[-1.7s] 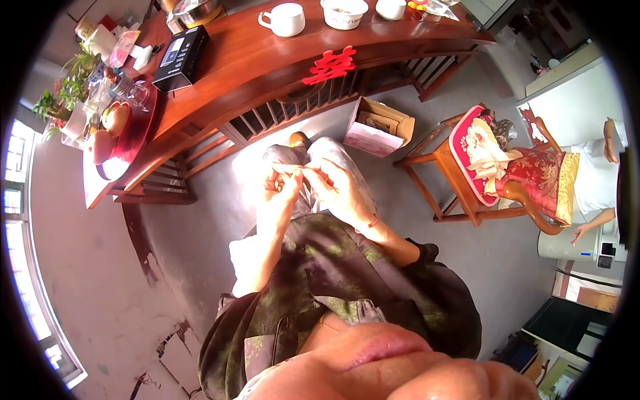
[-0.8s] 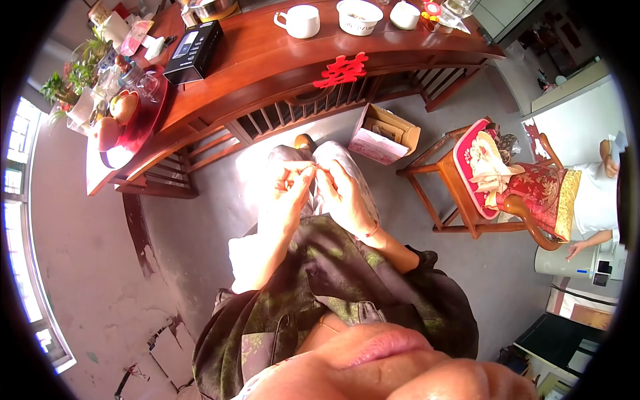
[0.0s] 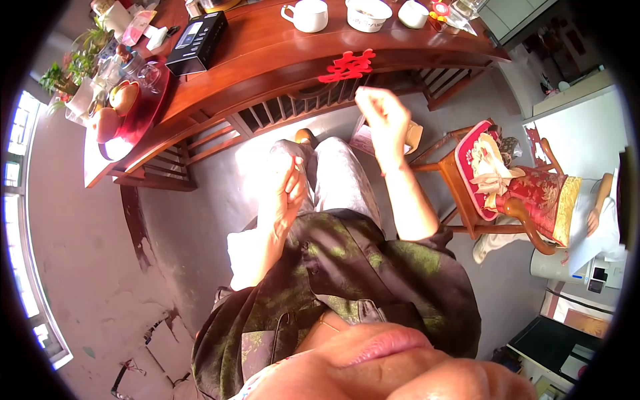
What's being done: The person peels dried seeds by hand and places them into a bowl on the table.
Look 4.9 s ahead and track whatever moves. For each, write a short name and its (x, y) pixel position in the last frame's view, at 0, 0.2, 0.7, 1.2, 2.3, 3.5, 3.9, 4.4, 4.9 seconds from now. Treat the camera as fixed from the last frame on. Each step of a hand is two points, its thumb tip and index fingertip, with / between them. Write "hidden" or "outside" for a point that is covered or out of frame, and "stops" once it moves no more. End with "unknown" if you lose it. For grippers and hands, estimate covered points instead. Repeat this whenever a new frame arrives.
small dried seed: hidden hidden hidden hidden hidden (303, 154) (306, 161) (306, 166) (306, 169)
left hand: (288, 159)/(300, 162) (281, 157)/(293, 165) (274, 152)/(286, 159) (270, 146)/(287, 150) (269, 149)/(289, 144) (274, 158)/(288, 157) (298, 164)/(303, 160) (299, 172)/(304, 167) (305, 174)/(305, 174)
right hand: (361, 97)/(361, 93) (385, 32)/(386, 30) (386, 8)/(379, 9) (335, 110)/(316, 111) (318, 144)/(303, 153) (305, 158)/(308, 155) (311, 169)/(311, 166) (312, 174)/(310, 178) (314, 176)/(315, 178)

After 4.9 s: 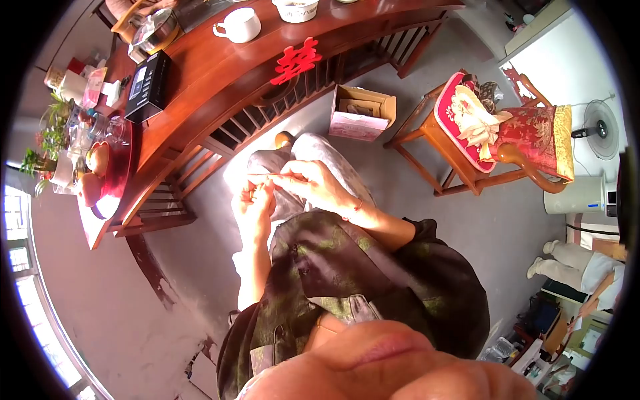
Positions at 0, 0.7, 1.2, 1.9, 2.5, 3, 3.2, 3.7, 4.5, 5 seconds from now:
handful of dried seeds: (250, 194) (251, 196) (252, 198) (247, 193) (250, 189) (246, 190) (245, 190) (242, 190) (226, 190) (238, 182)
small dried seed: (269, 177) (271, 184) (274, 188) (269, 180) (271, 172) (267, 167) (268, 167) (267, 176) (253, 175) (264, 165)
left hand: (269, 183)/(270, 182) (271, 187)/(271, 182) (271, 193)/(270, 190) (264, 184)/(265, 185) (265, 175)/(265, 180) (264, 173)/(263, 172) (261, 173)/(261, 171) (259, 178)/(263, 176) (242, 177)/(247, 177) (253, 170)/(258, 169)
right hand: (278, 182)/(282, 183) (278, 186)/(281, 189) (283, 191)/(286, 200) (277, 191)/(280, 188) (278, 178)/(274, 176) (281, 159)/(270, 173) (281, 162)/(271, 174) (276, 176)/(275, 189) (284, 164)/(278, 167) (287, 153)/(277, 155)

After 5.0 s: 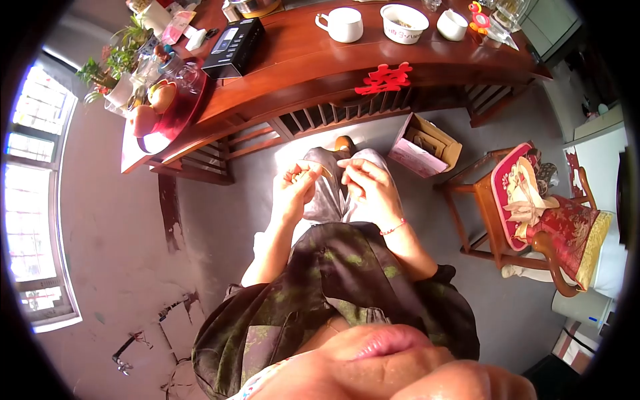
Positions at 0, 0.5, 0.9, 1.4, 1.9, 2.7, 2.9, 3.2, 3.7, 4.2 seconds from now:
handful of dried seeds: (296, 177) (295, 176) (301, 176) (294, 176) (293, 179) (292, 183) (298, 186) (315, 184) (302, 181) (282, 179)
handful of tan seed husks: hidden (351, 187) hidden hidden hidden (344, 168) (342, 176) (339, 184) (336, 183) hidden
small dried seed: (327, 171) (329, 171) (331, 173) (361, 121) hidden hidden hidden hidden hidden hidden
left hand: (315, 172)/(319, 173) (316, 168)/(319, 170) (321, 169)/(322, 170) (316, 164)/(325, 160) (305, 171)/(319, 177) (312, 169)/(317, 162) (323, 171)/(326, 162) (333, 176)/(334, 169) (320, 170)/(321, 166) (299, 167)/(301, 167)
right hand: (353, 169)/(342, 167) (351, 174)/(339, 175) (333, 179)/(333, 175) (365, 130)/(365, 129) (415, 14)/(418, 11) (360, 143)/(332, 141) (356, 147)/(326, 144) (349, 154)/(322, 151) (336, 164)/(323, 159) (367, 125)/(359, 117)

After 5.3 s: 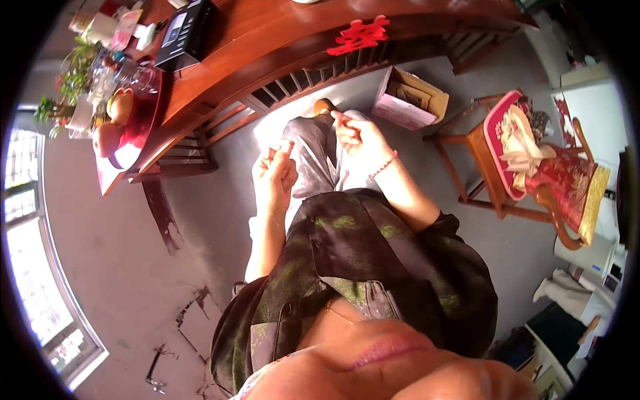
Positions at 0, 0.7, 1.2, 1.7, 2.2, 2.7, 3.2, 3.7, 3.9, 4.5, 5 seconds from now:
left hand: (285, 150)/(291, 147) (303, 152)/(307, 149) (322, 151)/(326, 151) (287, 139)/(305, 157) (282, 141)/(301, 158) (283, 140)/(300, 156) (296, 147)/(322, 162) (302, 163)/(321, 173) (307, 167)/(323, 175) (300, 169)/(313, 177) (307, 179)/(307, 178)
right hand: (346, 117)/(338, 114) (328, 155)/(323, 157) (338, 156)/(332, 158) (399, 83)/(397, 81) outside outside (324, 184)/(326, 166) (323, 204)/(326, 200) (320, 203)/(324, 197) (329, 189)/(332, 185) (324, 182)/(325, 183)

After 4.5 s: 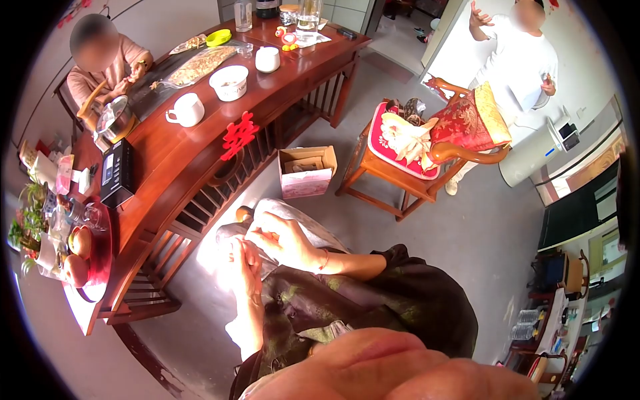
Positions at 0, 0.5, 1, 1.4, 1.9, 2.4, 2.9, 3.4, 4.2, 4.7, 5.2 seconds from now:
left hand: (232, 239)/(244, 242) (240, 244)/(240, 243) (243, 237)/(245, 236) (242, 240)/(244, 238) (242, 241)/(243, 246) (243, 241)/(245, 241) (241, 242)/(242, 245) (242, 245)/(242, 242) (244, 243)/(241, 244) (242, 239)/(243, 238) (224, 242)/(226, 244)
right hand: (254, 237)/(255, 233) (251, 238)/(252, 240) (256, 234)/(251, 238) (254, 238)/(253, 245) (255, 239)/(256, 244) (254, 240)/(256, 244) (251, 244)/(253, 250) (252, 243)/(254, 249) (252, 236)/(250, 243) (254, 238)/(259, 248) (256, 226)/(251, 233)

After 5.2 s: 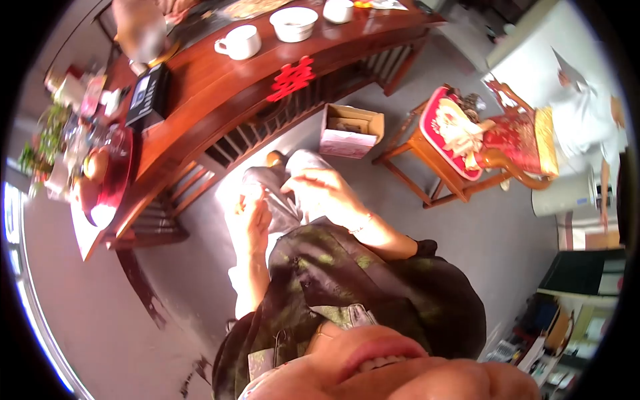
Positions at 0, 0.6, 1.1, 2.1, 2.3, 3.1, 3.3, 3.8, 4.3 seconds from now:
handful of dried seeds: hidden hidden hidden (272, 207) hidden hidden hidden hidden (249, 208)
left hand: (255, 191)/(257, 194) (260, 191)/(263, 194) (260, 190)/(263, 193) (290, 195)/(289, 187) (255, 184)/(277, 192) (260, 190)/(290, 188) (263, 189)/(289, 189) (267, 194)/(277, 194) (265, 195)/(268, 194)
right hand: (296, 182)/(288, 188) (323, 76)/(317, 77) (307, 11)/(307, 9) (288, 177)/(276, 188) (294, 176)/(285, 185) (278, 216)/(278, 208) (278, 214)/(278, 207) (283, 195)/(286, 192) (281, 194)/(283, 193)

